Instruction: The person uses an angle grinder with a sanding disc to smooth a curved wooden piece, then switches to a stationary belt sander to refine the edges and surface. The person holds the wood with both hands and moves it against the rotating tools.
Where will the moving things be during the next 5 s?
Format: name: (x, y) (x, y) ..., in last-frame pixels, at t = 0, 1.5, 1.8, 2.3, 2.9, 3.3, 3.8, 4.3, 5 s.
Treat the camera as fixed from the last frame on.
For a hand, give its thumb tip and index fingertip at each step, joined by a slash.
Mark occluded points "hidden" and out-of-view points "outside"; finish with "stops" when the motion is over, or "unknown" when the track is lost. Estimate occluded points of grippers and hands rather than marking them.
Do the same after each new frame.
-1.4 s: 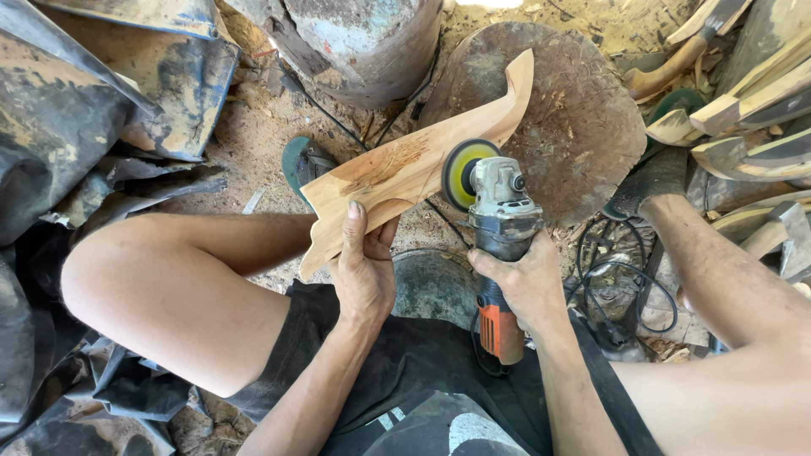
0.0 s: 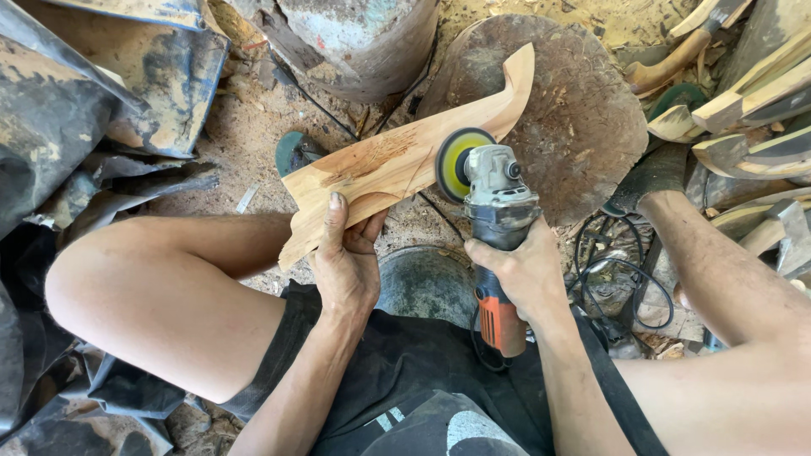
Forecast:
curved carved wooden piece: (405, 160) (392, 156) (391, 156) (390, 158) (391, 158) (391, 160) (401, 152) (417, 145) (416, 143)
orange and black angle grinder with yellow disc: (498, 233) (479, 235) (478, 234) (479, 234) (496, 230) (479, 239) (488, 249) (478, 246) (478, 235)
left hand: (333, 202)/(341, 183) (323, 202)/(333, 184) (323, 203)/(332, 184) (320, 203)/(330, 184) (320, 206)/(332, 187) (321, 207)/(331, 188) (317, 220)/(337, 192) (343, 211)/(358, 183) (343, 209)/(356, 184)
right hand: (472, 245)/(494, 217) (449, 247)/(472, 220) (449, 245)/(470, 218) (448, 247)/(470, 218) (464, 238)/(487, 215) (449, 252)/(467, 225) (459, 257)/(480, 230) (447, 255)/(464, 237) (451, 244)/(464, 231)

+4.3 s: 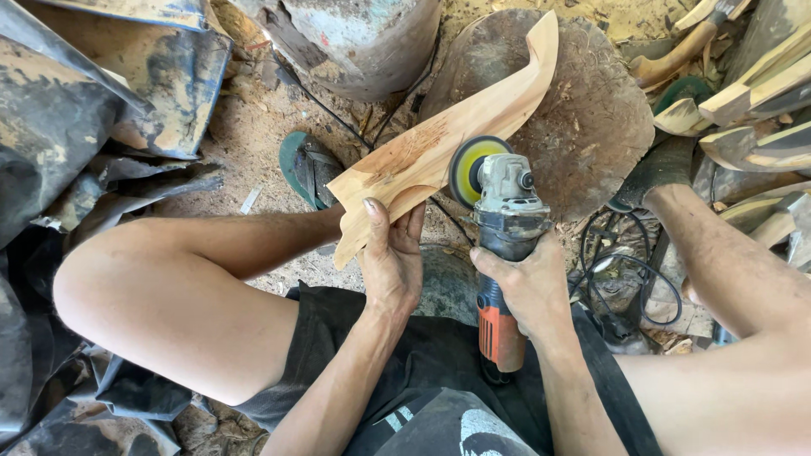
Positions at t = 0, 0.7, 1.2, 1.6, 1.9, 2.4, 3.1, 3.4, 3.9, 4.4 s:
right hand: (476, 253)/(493, 235) (480, 241)/(492, 228) (478, 245)/(491, 233) (469, 264)/(486, 245) (471, 254)/(486, 243) (468, 258)/(479, 250) (472, 247)/(485, 237) (471, 248)/(483, 237) (468, 265)/(481, 251) (466, 265)/(476, 247)

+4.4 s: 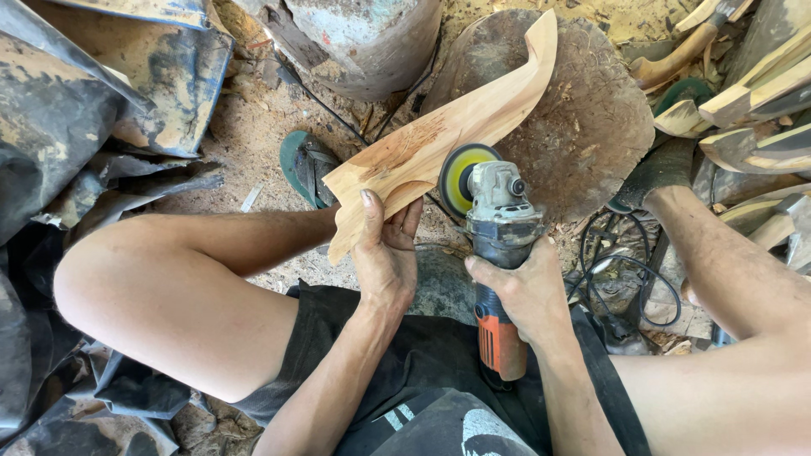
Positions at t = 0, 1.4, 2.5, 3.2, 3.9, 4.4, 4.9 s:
curved carved wooden piece: (438, 137) (425, 147) (412, 150) (360, 148) (356, 138) stops
orange and black angle grinder with yellow disc: (502, 250) (511, 227) (523, 219) (474, 240) (432, 235) stops
left hand: (364, 198)/(379, 180) (352, 192)/(352, 177) (341, 182)/(334, 170) (262, 36)/(294, 27) (269, 46)/(307, 34) (270, 42)/(302, 32) (267, 51)/(304, 40)
right hand: (471, 263)/(481, 245) (480, 237)/(498, 217) (491, 233)/(506, 217) (445, 264)/(466, 227) (404, 260)/(426, 213) stops

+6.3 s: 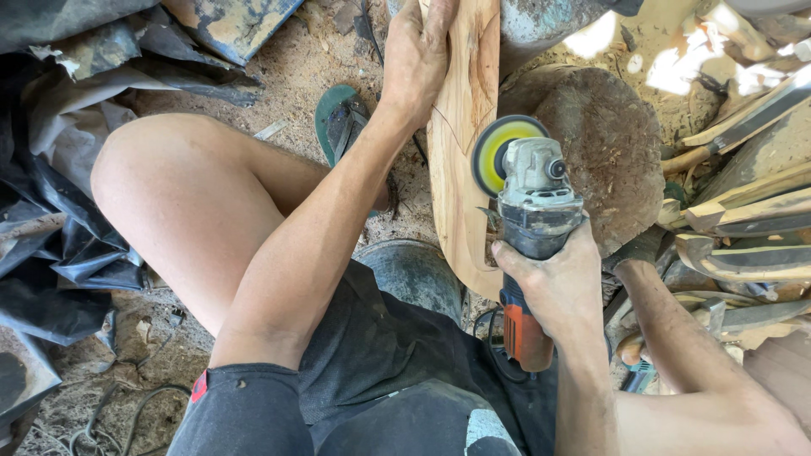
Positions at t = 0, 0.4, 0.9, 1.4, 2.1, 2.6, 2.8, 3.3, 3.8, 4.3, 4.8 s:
curved carved wooden piece: (460, 124) (455, 132) (403, 192) (380, 188) (371, 187) (385, 74) (393, 81) (410, 47) (465, 138) (488, 149) (486, 148)
orange and black angle grinder with yellow disc: (535, 234) (561, 233) (564, 264) (576, 269) (552, 269) (539, 251) (561, 229) (557, 183) (576, 212) (560, 215) (556, 213)
left hand: outside/(451, 11) outside/(458, 5) (388, 40)/(435, 94) (431, 110)/(443, 117) (394, 127)/(389, 100) (379, 81)/(363, 52) (409, 94)/(407, 83) (409, 39)/(412, 34) (461, 130)/(464, 125) (483, 147)/(479, 137) (483, 150)/(478, 142)
right hand: (500, 249)/(536, 214) (523, 246)/(555, 212) (539, 273)/(557, 248) (551, 274)/(568, 248) (521, 285)/(540, 253) (509, 266)/(530, 232) (525, 244)/(551, 212) (519, 195)/(552, 162) (542, 216)/(572, 195) (535, 219)/(560, 195) (528, 218)/(556, 196)

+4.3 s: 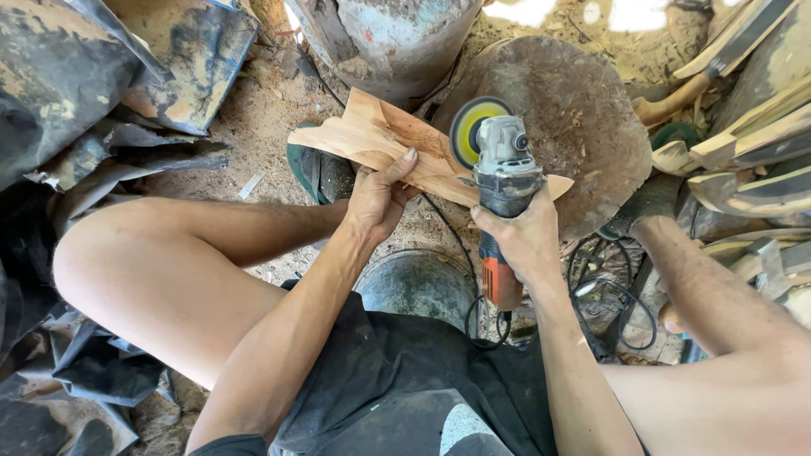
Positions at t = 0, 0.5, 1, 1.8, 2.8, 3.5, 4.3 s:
orange and black angle grinder with yellow disc: (504, 200) (499, 199) (516, 211) (491, 203) (503, 215) (512, 219) (499, 215)
right hand: (476, 212)/(502, 180) (468, 213)/(497, 182) (486, 218)/(515, 191) (461, 215)/(485, 187) (474, 226)/(498, 199) (482, 225)/(509, 202) (470, 228)/(497, 198)

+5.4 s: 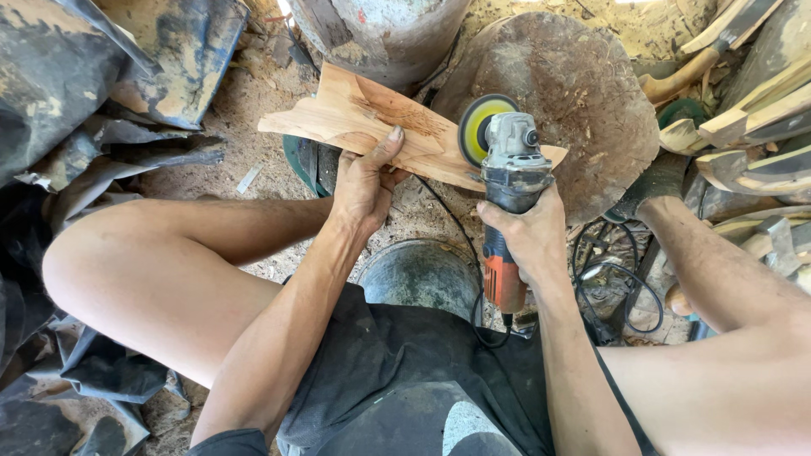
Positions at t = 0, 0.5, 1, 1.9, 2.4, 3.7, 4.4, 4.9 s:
curved carved wooden piece: (405, 132) (405, 135) (398, 129) (398, 129) (397, 129) (417, 132) (430, 142) (427, 142)
orange and black angle grinder with yellow disc: (512, 196) (499, 189) (534, 207) (509, 205) (501, 206) (555, 216) (504, 233) (531, 219)
left hand: (395, 134)/(392, 125) (396, 138)/(395, 128) (384, 125)/(381, 119) (388, 131)/(386, 121) (387, 130)/(383, 122) (375, 132)/(374, 127) (401, 158)/(393, 145) (398, 156)/(394, 147)
right hand: (480, 207)/(506, 176) (469, 203)/(493, 172) (506, 213)/(530, 190) (478, 218)/(504, 187) (472, 219)/(496, 187) (524, 218)/(547, 195) (474, 244)/(501, 216) (502, 219)/(528, 198)

